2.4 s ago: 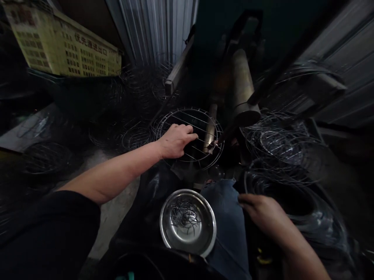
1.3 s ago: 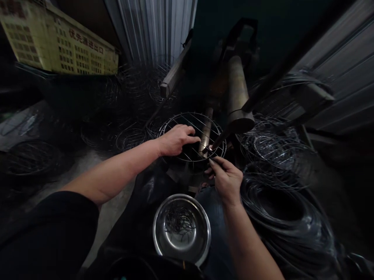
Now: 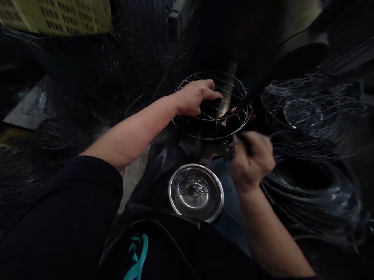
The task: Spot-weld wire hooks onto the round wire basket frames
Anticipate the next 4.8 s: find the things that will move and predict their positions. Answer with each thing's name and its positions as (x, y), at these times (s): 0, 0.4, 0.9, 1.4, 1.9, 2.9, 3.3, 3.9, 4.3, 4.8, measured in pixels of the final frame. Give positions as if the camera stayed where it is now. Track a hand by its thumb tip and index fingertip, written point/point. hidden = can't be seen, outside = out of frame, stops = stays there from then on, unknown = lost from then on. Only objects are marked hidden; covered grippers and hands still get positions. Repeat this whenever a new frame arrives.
round wire basket frame: (212, 106) (208, 107) (207, 106) (209, 100) (213, 103) (216, 100) (216, 100) (215, 100) (204, 110) (202, 109)
small bent wire hook: hidden hidden (222, 141) (228, 119) (232, 126) (231, 115) (230, 117) (228, 122) hidden hidden
left hand: (199, 107)/(221, 99) (192, 107)/(214, 95) (195, 109)/(216, 99) (197, 103)/(217, 93) (199, 105)/(220, 95) (201, 100)/(224, 91) (202, 100)/(224, 91) (200, 102)/(223, 91) (203, 123)/(211, 97) (203, 122)/(212, 97)
right hand: (232, 139)/(228, 135) (193, 183)/(189, 183) (228, 144)/(221, 141) (230, 120)/(228, 118) (239, 127)/(237, 124) (235, 114)/(234, 113) (233, 116)/(233, 115) (235, 122)/(235, 121) (198, 170)/(199, 167) (224, 156)/(218, 154)

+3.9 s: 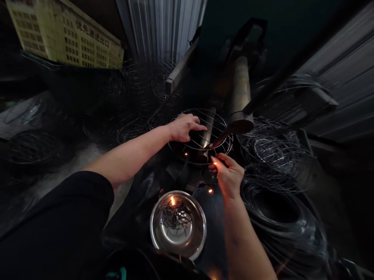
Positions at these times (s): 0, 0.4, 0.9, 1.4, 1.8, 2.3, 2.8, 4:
round wire basket frame: (200, 136) (191, 143) (189, 142) (190, 141) (194, 137) stops
small bent wire hook: hidden hidden (201, 183) (205, 169) (208, 158) (207, 155) (209, 154) (210, 152)
left hand: (188, 136)/(206, 130) (189, 154)/(196, 134) (189, 153)/(197, 134) (189, 151)/(197, 132) (192, 149)/(201, 130) (191, 147)/(201, 131) (192, 145)/(202, 131) (193, 143)/(201, 130)
right hand: (215, 157)/(215, 155) (182, 199)/(184, 196) (206, 186)/(201, 184) (232, 214)/(226, 219) (212, 161)/(210, 159) (211, 158)/(210, 156) (212, 157)/(212, 156) (213, 152)/(213, 151)

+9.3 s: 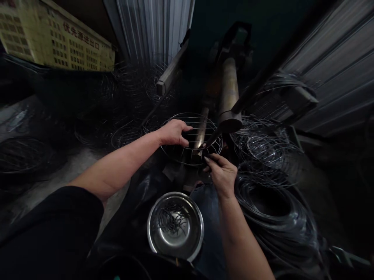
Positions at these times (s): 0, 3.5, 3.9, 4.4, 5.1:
round wire basket frame: (191, 138) hidden (190, 159) (196, 154) (199, 157)
right hand: (206, 158)/(207, 157) (221, 237)/(224, 224) (218, 189)/(218, 183) (214, 173)/(214, 170) (218, 167)/(219, 165)

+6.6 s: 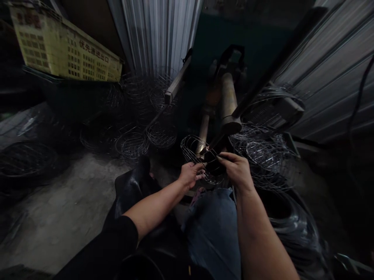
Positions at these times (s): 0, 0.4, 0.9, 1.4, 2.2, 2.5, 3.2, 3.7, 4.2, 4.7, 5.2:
round wire basket frame: (202, 159) (203, 164) (204, 167) (202, 163) stops
left hand: (207, 164)/(201, 166) (196, 179)/(195, 166) (196, 179)/(203, 169) (195, 174)/(202, 166) (197, 173)/(201, 161) (198, 171)/(200, 158) (201, 172)/(196, 155) (202, 171)/(194, 153) (202, 170)/(193, 153) (202, 169)/(193, 154) (200, 163)/(194, 158)
right hand: (215, 156)/(216, 155) (228, 177)/(228, 171) (224, 180)/(225, 178) (222, 178)/(224, 176) (219, 170)/(220, 168) (216, 160)/(218, 159) (215, 159)/(218, 158) (218, 165)/(220, 161) (221, 169)/(223, 166) (222, 172)/(222, 169) (218, 157)/(219, 157)

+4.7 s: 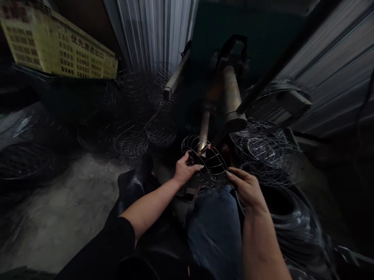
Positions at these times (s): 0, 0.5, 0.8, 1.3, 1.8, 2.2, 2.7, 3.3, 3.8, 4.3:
left hand: (203, 167)/(194, 152) (201, 162)/(195, 156) (202, 164)/(195, 159) (199, 161)/(193, 158) (195, 159)/(193, 161) (193, 159)/(193, 163) (200, 174)/(207, 165) (198, 174)/(203, 162) (202, 171)/(201, 157) (201, 169)/(197, 153)
right hand: (225, 170)/(225, 167) (220, 154)/(221, 154) (226, 167)/(227, 164) (221, 156)/(223, 154) (226, 165)/(227, 162) (228, 165)/(229, 160) (228, 174)/(229, 170) (223, 167)/(225, 166) (213, 151)/(215, 150) (222, 169)/(223, 164)

